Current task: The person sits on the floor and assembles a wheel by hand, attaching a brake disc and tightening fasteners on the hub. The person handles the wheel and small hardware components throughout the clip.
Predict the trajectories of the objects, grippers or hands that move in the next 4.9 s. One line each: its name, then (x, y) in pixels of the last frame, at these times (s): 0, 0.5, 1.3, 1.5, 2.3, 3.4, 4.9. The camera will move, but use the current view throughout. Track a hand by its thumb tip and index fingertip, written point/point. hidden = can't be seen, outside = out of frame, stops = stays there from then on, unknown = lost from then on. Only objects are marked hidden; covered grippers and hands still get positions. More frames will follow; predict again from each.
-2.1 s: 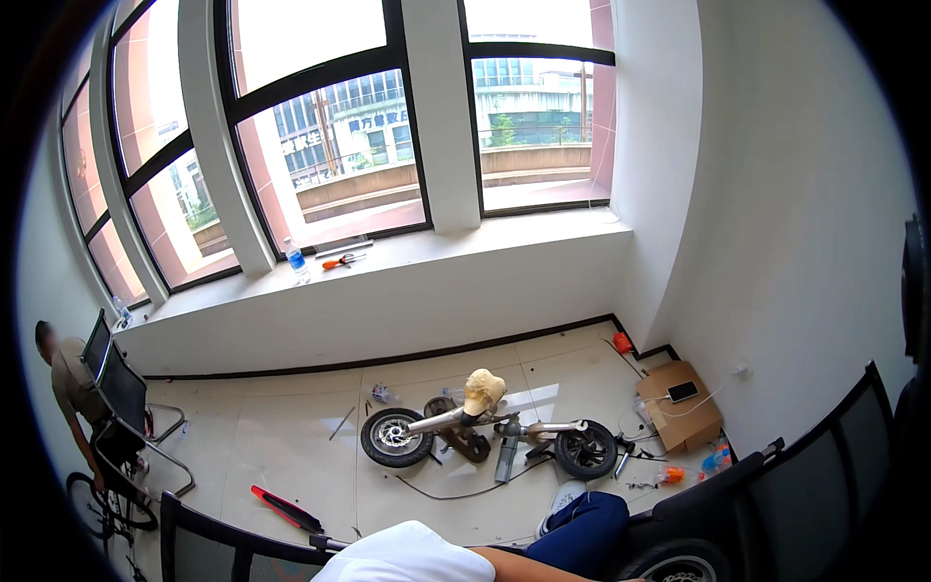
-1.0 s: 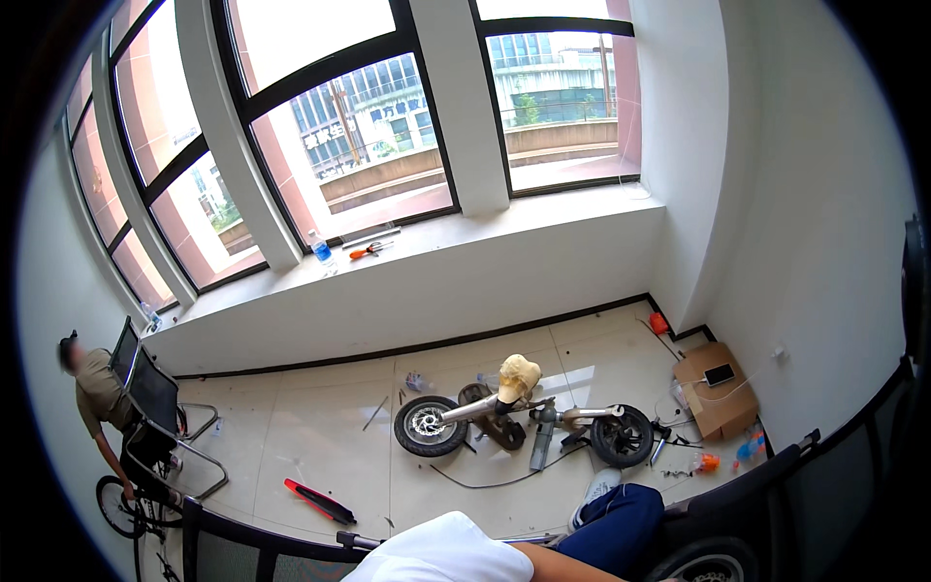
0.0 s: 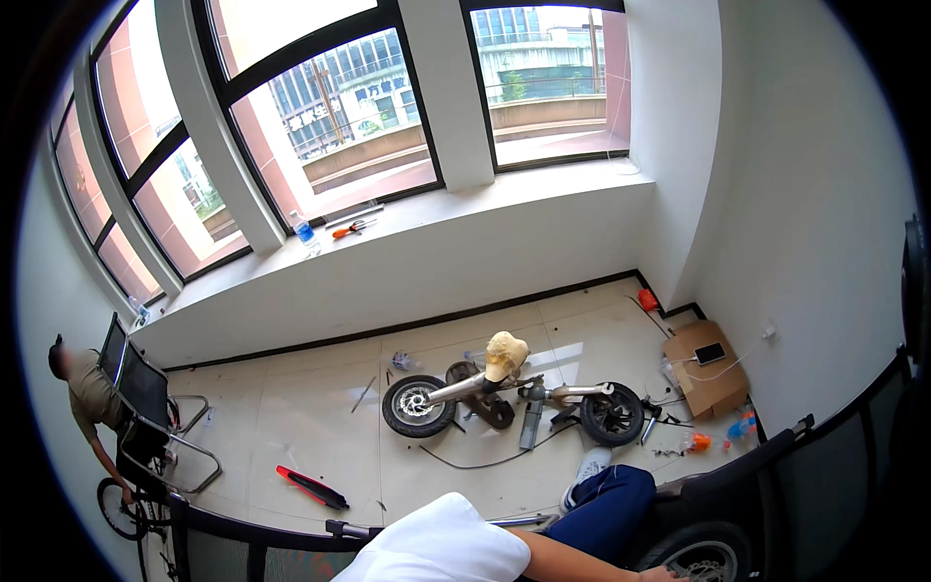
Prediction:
small wheel with black tire and brake disc: (697, 562) (697, 562) (692, 578) (697, 571) (698, 579) stops
left hand: outside outside outside outside outside/(697, 579) outside/(680, 580) outside

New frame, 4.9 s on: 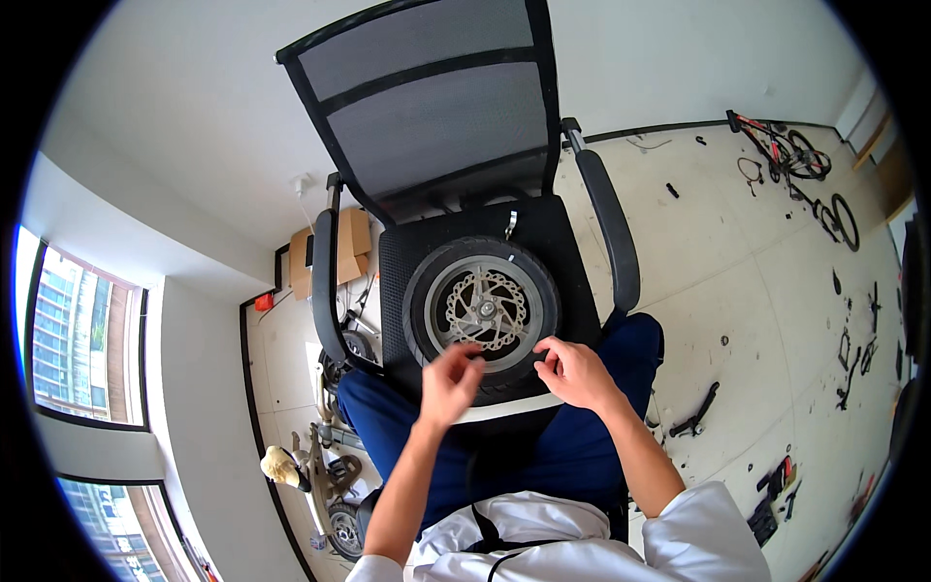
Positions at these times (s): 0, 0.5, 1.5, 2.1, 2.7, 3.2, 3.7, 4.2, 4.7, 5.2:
small silver axle nut: (487, 308) (487, 308) (487, 294) (462, 325) (484, 310) (478, 315) (473, 320) (467, 325) (464, 314) (463, 317)
left hand: (481, 365)/(481, 353) (495, 335)/(486, 302) (492, 301)/(484, 275) (467, 327)/(466, 318) (484, 351)/(485, 346) (473, 291)/(484, 281) (479, 327)/(478, 318) (465, 331)/(460, 325) (472, 320)/(453, 318) (469, 324)/(451, 330)

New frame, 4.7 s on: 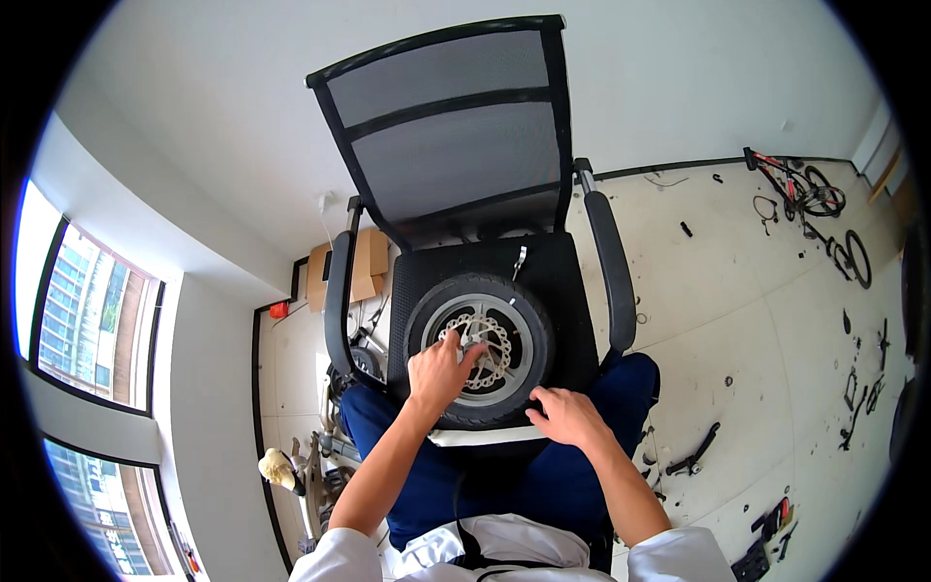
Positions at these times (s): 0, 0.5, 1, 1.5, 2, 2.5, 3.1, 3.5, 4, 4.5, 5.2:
left hand: (475, 348)/(457, 345) (473, 352)/(455, 357) (481, 354)/(469, 338) (470, 363)/(467, 342) (471, 353)/(467, 347) (471, 354)/(471, 337) (479, 355)/(480, 336) (477, 361)/(475, 339) (478, 355)/(477, 343) (479, 356)/(475, 348) (521, 341)/(522, 331)
right hand: (531, 411)/(536, 397) (533, 413)/(538, 398) (533, 413)/(538, 399) (531, 415)/(536, 399) (529, 414)/(534, 400) (530, 415)/(535, 399) (528, 416)/(533, 401) (528, 417)/(533, 401) (528, 418)/(533, 401) (524, 407)/(529, 390) (515, 337)/(520, 331)

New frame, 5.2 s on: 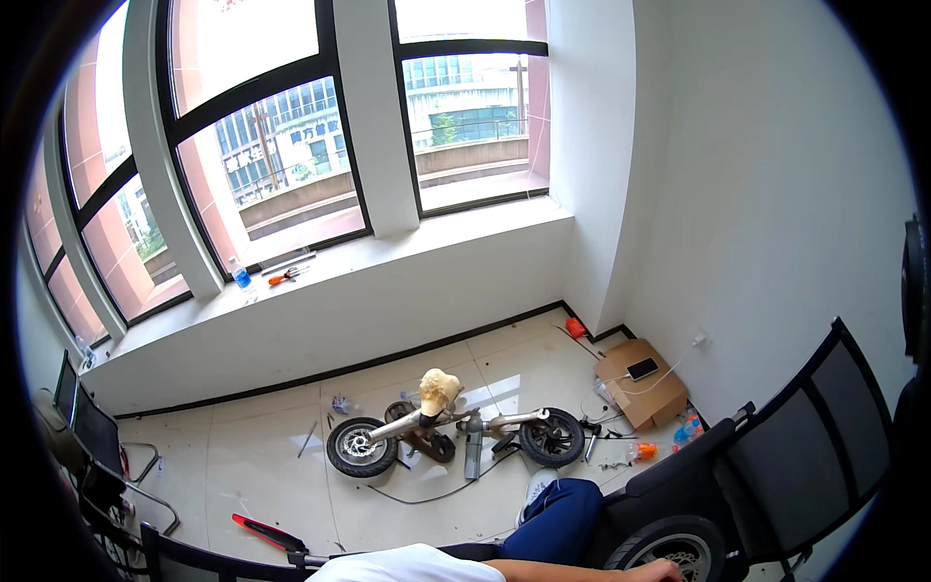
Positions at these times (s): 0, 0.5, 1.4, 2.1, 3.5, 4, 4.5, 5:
small wheel with black tire and brake disc: (669, 557) (668, 560) (644, 570) (644, 567) (643, 565) (645, 558) (639, 564) (644, 565)
left hand: outside outside outside/(656, 579) outside outside outside outside (624, 580)/(622, 577)
right hand: outside (680, 581)/(684, 578) (658, 578)/(655, 577) outside outside outside outside outside/(628, 578)

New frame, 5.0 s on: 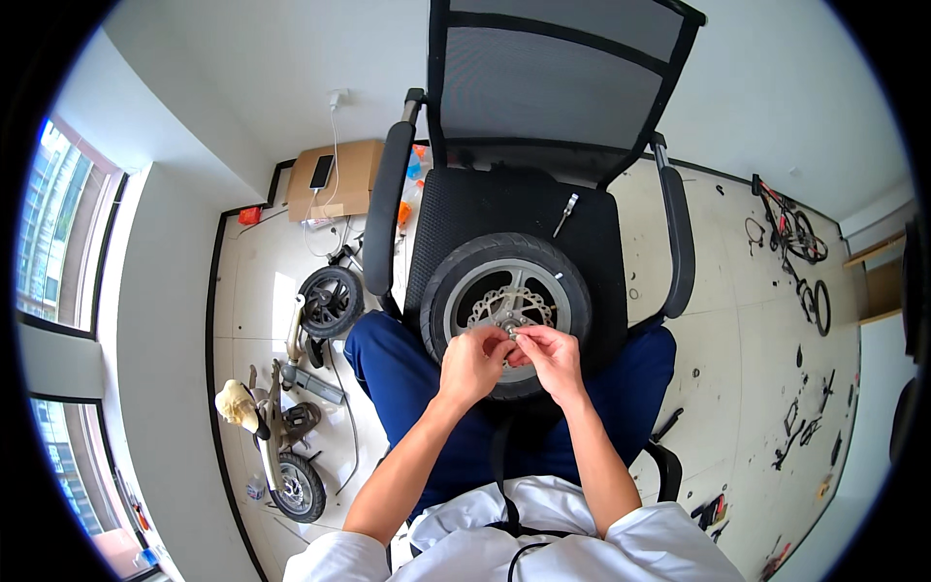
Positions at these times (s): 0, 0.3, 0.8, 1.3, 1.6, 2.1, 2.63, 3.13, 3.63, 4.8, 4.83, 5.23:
right hand: (518, 337)/(512, 333) (519, 339)/(515, 335) (516, 346)/(520, 334) (516, 358)/(525, 353) (521, 366)/(530, 363) (523, 356)/(533, 365) (518, 369)/(521, 328) (520, 382)/(525, 378) (521, 405)/(531, 408) (503, 417)/(515, 419) (506, 413)/(516, 415) (512, 379)/(517, 371)

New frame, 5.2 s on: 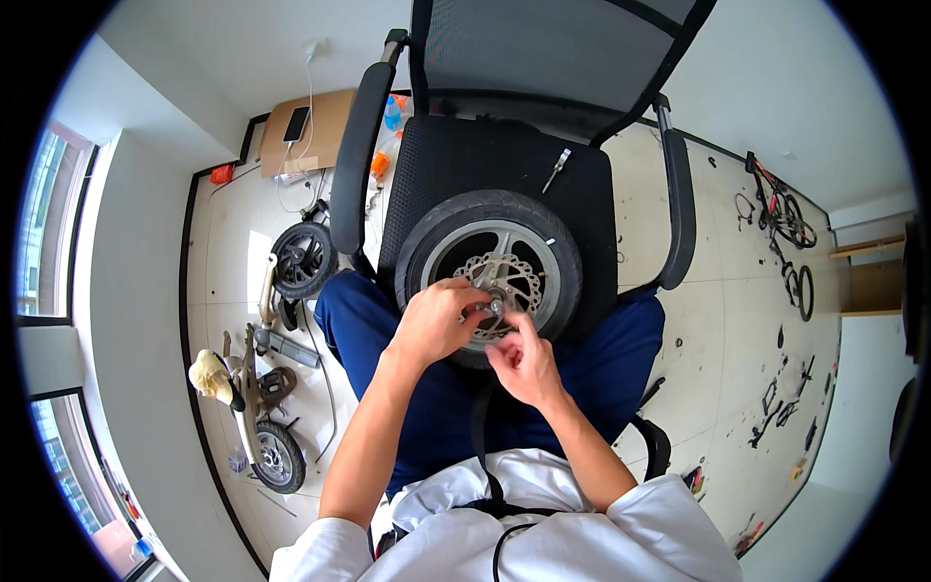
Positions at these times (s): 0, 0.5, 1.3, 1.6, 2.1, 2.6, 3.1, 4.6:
right hand: (495, 347)/(500, 338) (497, 339)/(505, 317) (503, 356)/(512, 356) (496, 345)/(504, 347) (501, 344)/(504, 303) (499, 346)/(504, 339) (499, 320)/(506, 302) (576, 286)/(576, 286)

